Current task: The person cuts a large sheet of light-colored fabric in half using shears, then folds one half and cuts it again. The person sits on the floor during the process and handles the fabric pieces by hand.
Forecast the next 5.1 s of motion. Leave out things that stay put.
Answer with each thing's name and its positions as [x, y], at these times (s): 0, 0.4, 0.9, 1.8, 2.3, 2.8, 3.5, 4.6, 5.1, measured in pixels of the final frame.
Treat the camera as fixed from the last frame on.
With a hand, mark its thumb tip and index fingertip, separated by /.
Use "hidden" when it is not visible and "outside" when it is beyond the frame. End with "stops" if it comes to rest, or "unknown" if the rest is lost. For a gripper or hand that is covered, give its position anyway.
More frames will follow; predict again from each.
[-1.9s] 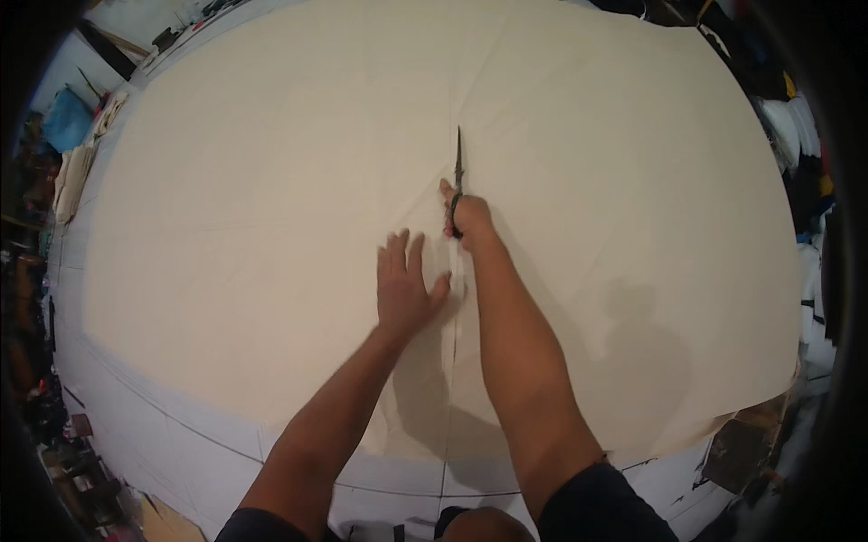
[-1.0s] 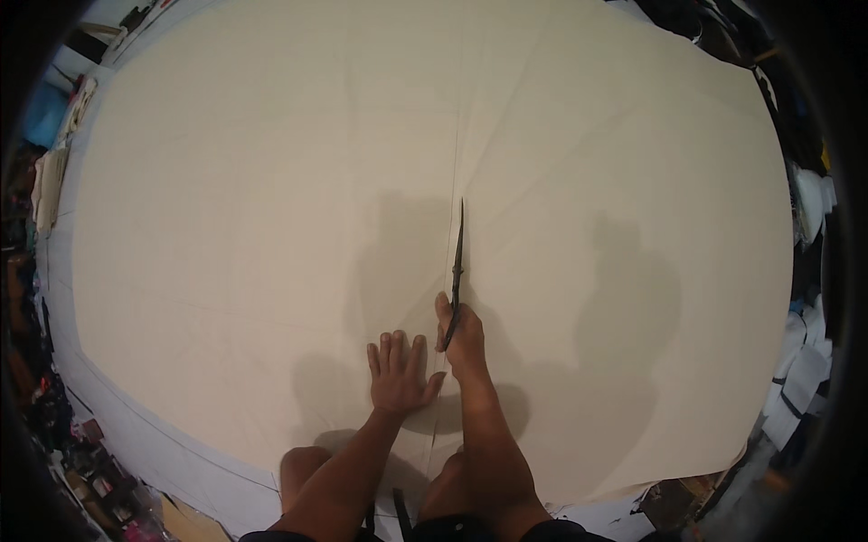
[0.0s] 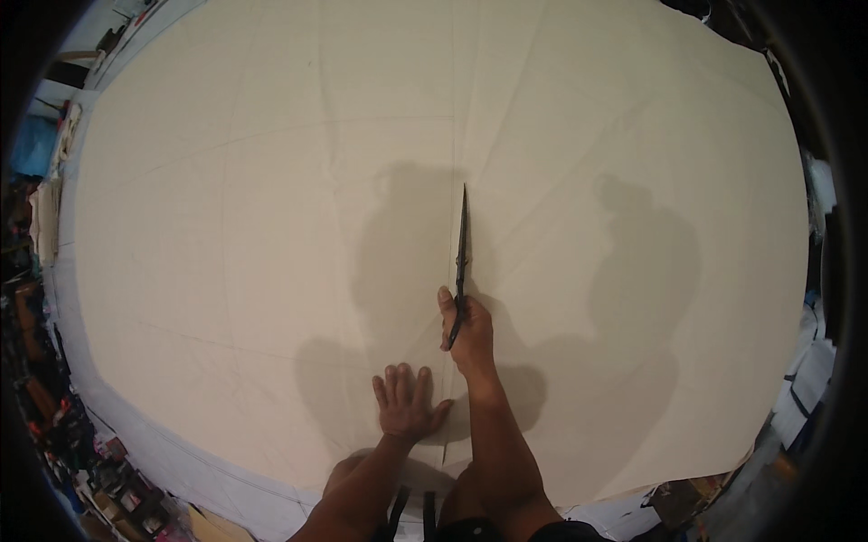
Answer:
large black shears: [461, 271] [466, 239] [466, 206] [466, 145] [464, 120] [469, 119] [467, 97] [469, 51] [467, 29]
left hand: [448, 402]/[422, 372] [448, 403]/[423, 372] [448, 404]/[423, 372] [448, 404]/[426, 372] [450, 404]/[426, 372] [417, 200]/[392, 171] [429, 135]/[403, 107] [433, 141]/[406, 114] unknown
right hand: [443, 290]/[448, 317] [447, 253]/[452, 285] [448, 218]/[455, 252] [448, 148]/[454, 185] [448, 116]/[455, 154] [450, 124]/[459, 154] [452, 102]/[457, 136] [452, 52]/[458, 84] [451, 30]/[460, 60]

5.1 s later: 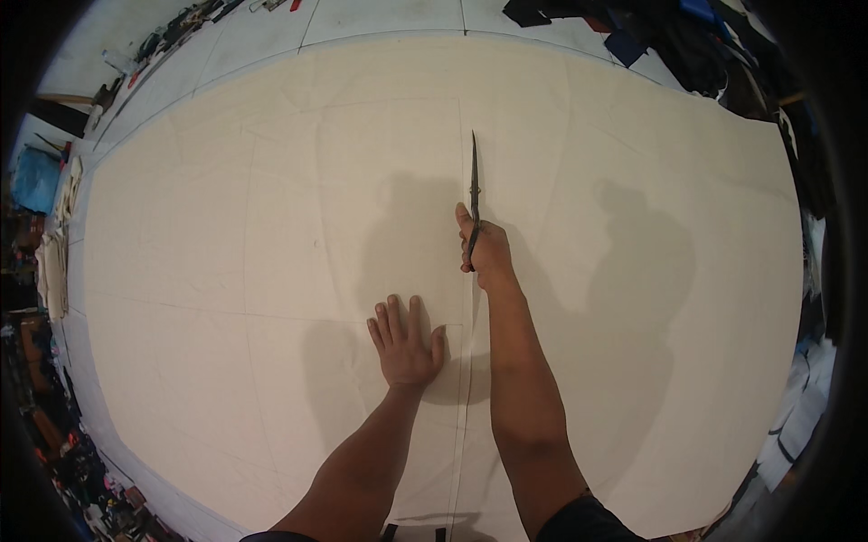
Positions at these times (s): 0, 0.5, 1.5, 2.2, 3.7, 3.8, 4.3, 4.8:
large black shears: [475, 201] [475, 177] [477, 136] [476, 103] [518, 139] [564, 266] [526, 459] [524, 432]
right hand: [459, 206]/[467, 239] [459, 177]/[466, 213] [455, 133]/[466, 159] [457, 96]/[467, 121] [495, 157]/[500, 182] [529, 299]/[539, 299] [506, 467]/[539, 460] [512, 457]/[546, 453]

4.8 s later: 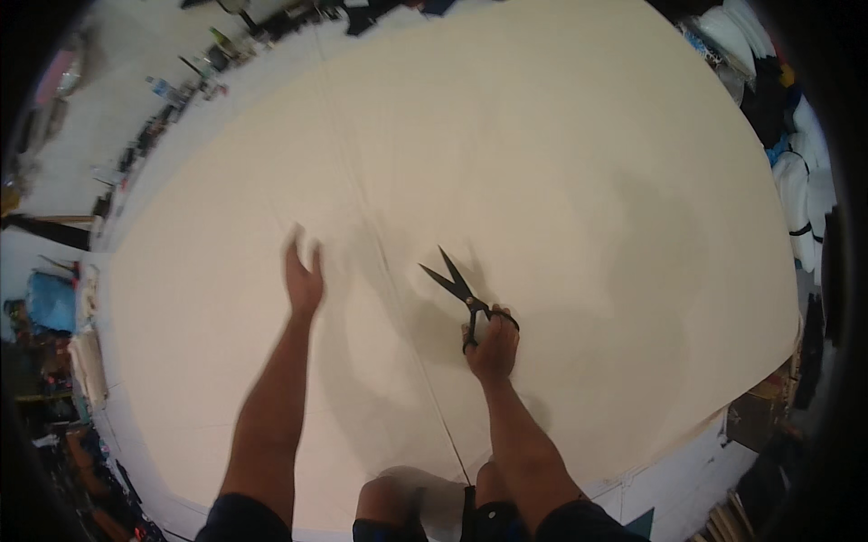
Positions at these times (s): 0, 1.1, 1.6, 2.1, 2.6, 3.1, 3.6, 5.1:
large black shears: [472, 302] hidden hidden [488, 530] outside stops
left hand: [321, 247]/[300, 232] outside/[270, 541] outside/[317, 540] outside outside unknown
right hand: [468, 328]/[496, 307] outside/[548, 538] outside/[528, 537] outside outside outside outside [115, 498]/[121, 504]

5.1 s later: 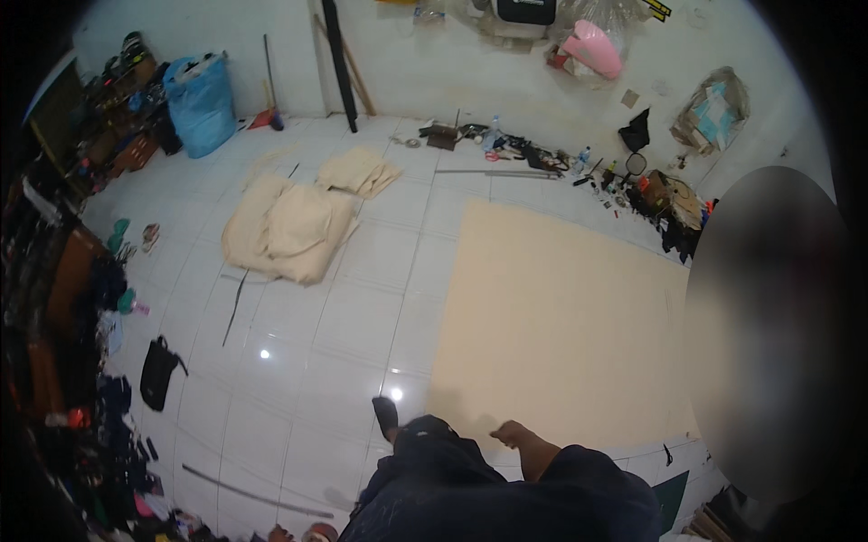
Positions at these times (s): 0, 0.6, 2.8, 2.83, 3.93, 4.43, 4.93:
left hand: [269, 526]/[280, 526] [247, 393]/[248, 404] [399, 168]/[398, 165] [400, 169]/[398, 166] [414, 431]/[418, 429] [260, 471]/[269, 471] [261, 491]/[270, 491]
right hand: [488, 434]/[500, 440] [443, 325]/[449, 336] [321, 230]/[320, 242] [319, 233]/[318, 245] [289, 436]/[284, 431] [313, 531]/[302, 534] [318, 538]/outside

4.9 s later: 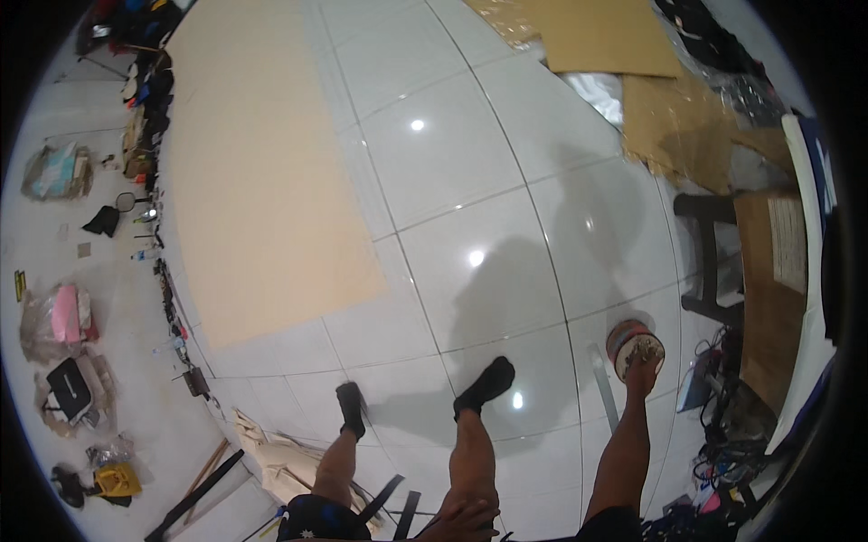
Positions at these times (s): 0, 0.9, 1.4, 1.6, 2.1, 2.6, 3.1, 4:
round orange tin can: [635, 351] [343, 409] [271, 399] [266, 385] [263, 358] stops
left hand: outside/[495, 536] [257, 444]/[261, 437] [243, 452]/[239, 439] [243, 451]/[239, 440] [232, 446]/[231, 436] unknown
right hand: [641, 355]/[658, 352] [325, 423]/[348, 416] [263, 407]/[272, 399] [259, 393]/[268, 388] [260, 365]/[267, 360] [261, 362]/[269, 358] [250, 377]/[262, 373] [234, 457]/[240, 447]

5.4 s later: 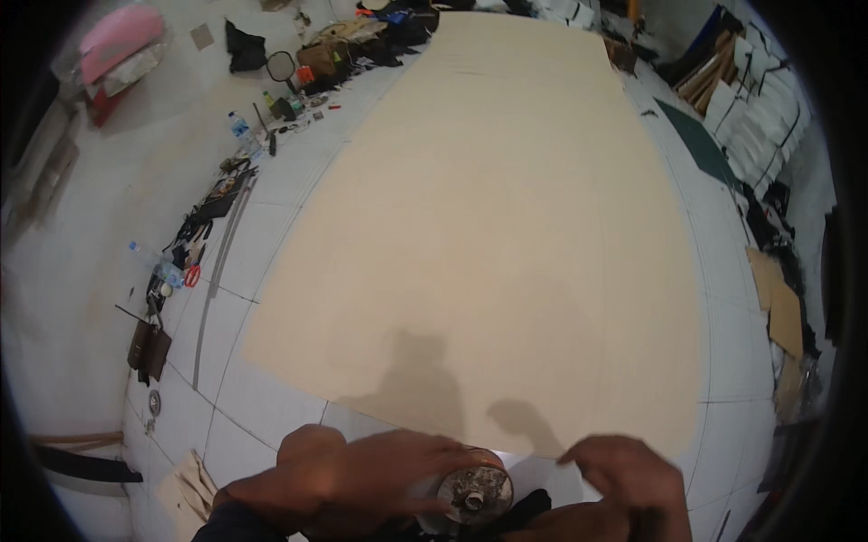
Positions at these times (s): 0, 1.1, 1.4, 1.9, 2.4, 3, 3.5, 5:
left hand: [448, 503]/[478, 453] [383, 298]/[361, 276] [395, 294]/[371, 269] [393, 295]/[368, 271] [396, 296]/[371, 269] [395, 297]/[366, 270] [397, 297]/[368, 270] [390, 299]/[376, 285]
right hand: [587, 466]/[575, 456] [678, 364]/[678, 365] [670, 351]/[670, 353] [672, 356]/[673, 358] unknown

